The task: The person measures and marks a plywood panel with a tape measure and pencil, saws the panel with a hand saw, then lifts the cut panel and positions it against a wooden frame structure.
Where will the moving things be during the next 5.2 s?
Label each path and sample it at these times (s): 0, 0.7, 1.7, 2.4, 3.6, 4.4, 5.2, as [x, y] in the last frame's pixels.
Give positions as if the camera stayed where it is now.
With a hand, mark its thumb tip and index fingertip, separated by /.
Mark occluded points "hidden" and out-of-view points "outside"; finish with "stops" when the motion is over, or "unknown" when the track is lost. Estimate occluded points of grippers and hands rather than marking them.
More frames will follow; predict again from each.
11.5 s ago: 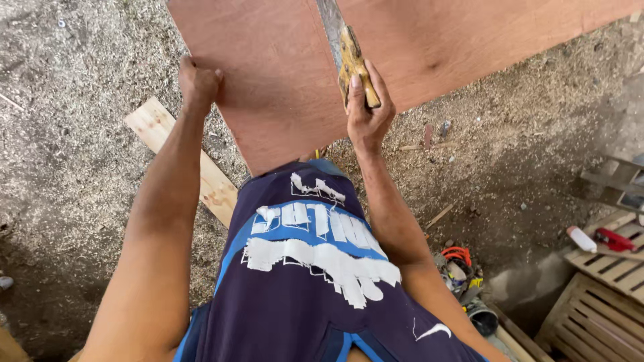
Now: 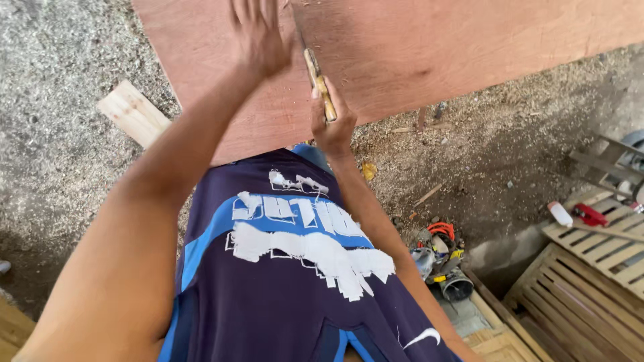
hand saw with wooden handle: [312, 66] [320, 111] [333, 146] [331, 147] [330, 134] [340, 179] [342, 190]
long reddish plywood panel: [382, 50] [386, 70] [371, 77] [364, 80] [300, 95] [286, 93] [291, 91]
left hand: [301, 46]/outside [300, 105]/[298, 77] [291, 97]/[294, 69] [288, 97]/[294, 67] [307, 95]/[308, 98] [299, 90]/[301, 87] [303, 94]/[304, 91]
right hand: [317, 95]/[325, 77] [320, 140]/[332, 112] [334, 172]/[343, 154] [332, 178]/[344, 160] [323, 145]/[335, 120] [343, 213]/[352, 190] [348, 222]/[357, 203]

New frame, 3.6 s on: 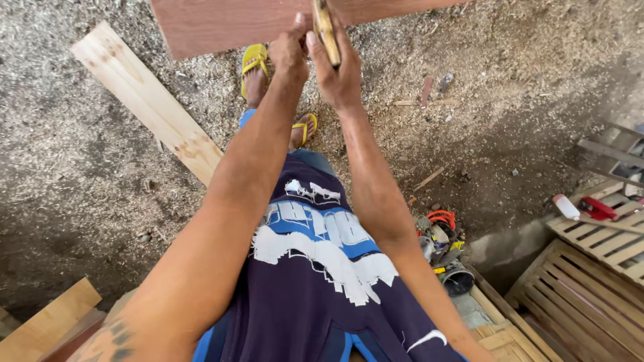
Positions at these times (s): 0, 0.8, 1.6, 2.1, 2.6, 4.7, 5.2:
hand saw with wooden handle: [323, 22] [333, 82] [336, 97] [336, 112] [337, 125] [333, 127] [333, 105]
long reddish plywood panel: [292, 14] [275, 8] [282, 10] [276, 15] [262, 15] [226, 12] [326, 8]
left hand: [300, 14]/[301, 20] [291, 2]/[294, 4] [296, 12]/[297, 11] [296, 8]/[294, 14] [293, 2]/[288, 6] outside [293, 4]/[289, 5]
right hand: [314, 36]/[330, 3] [336, 129]/[347, 98] [341, 141]/[354, 115] [343, 159]/[353, 129] [341, 168]/[352, 140] [340, 170]/[351, 145] [339, 156]/[351, 131]

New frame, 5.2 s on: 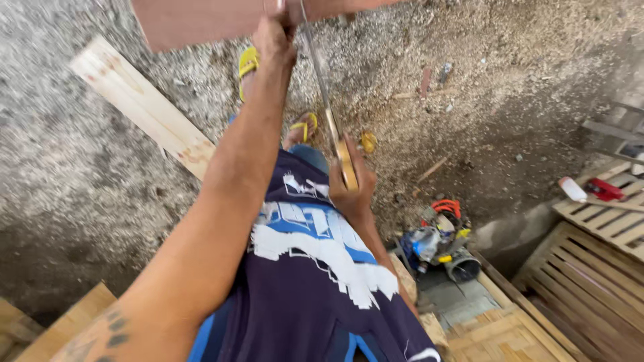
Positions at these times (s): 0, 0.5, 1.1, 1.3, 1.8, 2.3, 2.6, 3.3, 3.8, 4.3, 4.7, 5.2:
hand saw with wooden handle: [328, 111] [320, 54] [326, 100] [306, 34] outside outside outside outside outside outside stops
long reddish plywood panel: [317, 8] [317, 6] [316, 3] outside stops
small reddish plywood offcut: [206, 20] [182, 18] [189, 20] [180, 2] outside [170, 7] stops
left hand: [283, 7]/[280, 8] outside outside outside outside outside outside outside outside outside outside outside
right hand: [338, 161]/[348, 136] [319, 85]/[328, 55] [334, 135]/[344, 109] [315, 76]/[322, 48] [314, 13]/outside outside outside outside outside outside outside outside

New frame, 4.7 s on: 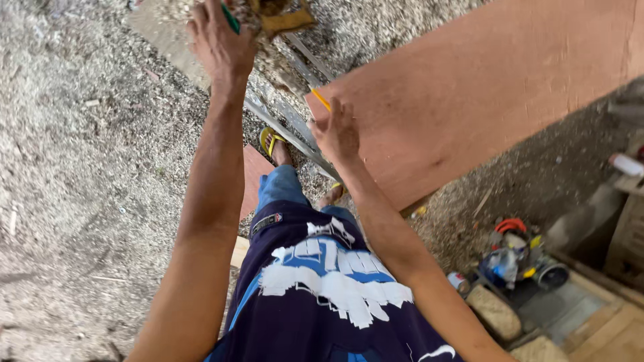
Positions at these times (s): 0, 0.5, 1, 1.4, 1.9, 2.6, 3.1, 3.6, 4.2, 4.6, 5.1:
teal and black tape measure: [228, 18] [312, 123] [348, 155] [375, 195] [318, 143] [311, 141] [312, 143] [317, 141] stops
yellow pencil: [321, 100] [322, 148] [374, 176] [397, 212] [404, 256] [384, 202] [357, 187] [353, 186] [350, 184] [348, 184] [344, 181]
left hand: [245, 33]/outside [315, 116]/[311, 107] [358, 153]/[355, 147] [376, 208]/[365, 188] [323, 160]/[308, 141] [319, 155]/[306, 133] [317, 153]/[313, 126] [321, 147]/[321, 136] [315, 141]/[319, 137] stops
right hand: [317, 120]/[335, 96] [325, 162]/[333, 140] [366, 176]/[369, 172] [380, 207]/[375, 208] [397, 245]/[393, 246] [379, 195]/[364, 192] [337, 173]/[342, 175] [336, 173]/[342, 176] [333, 171]/[340, 173] [334, 169]/[340, 174] [329, 166]/[335, 169]

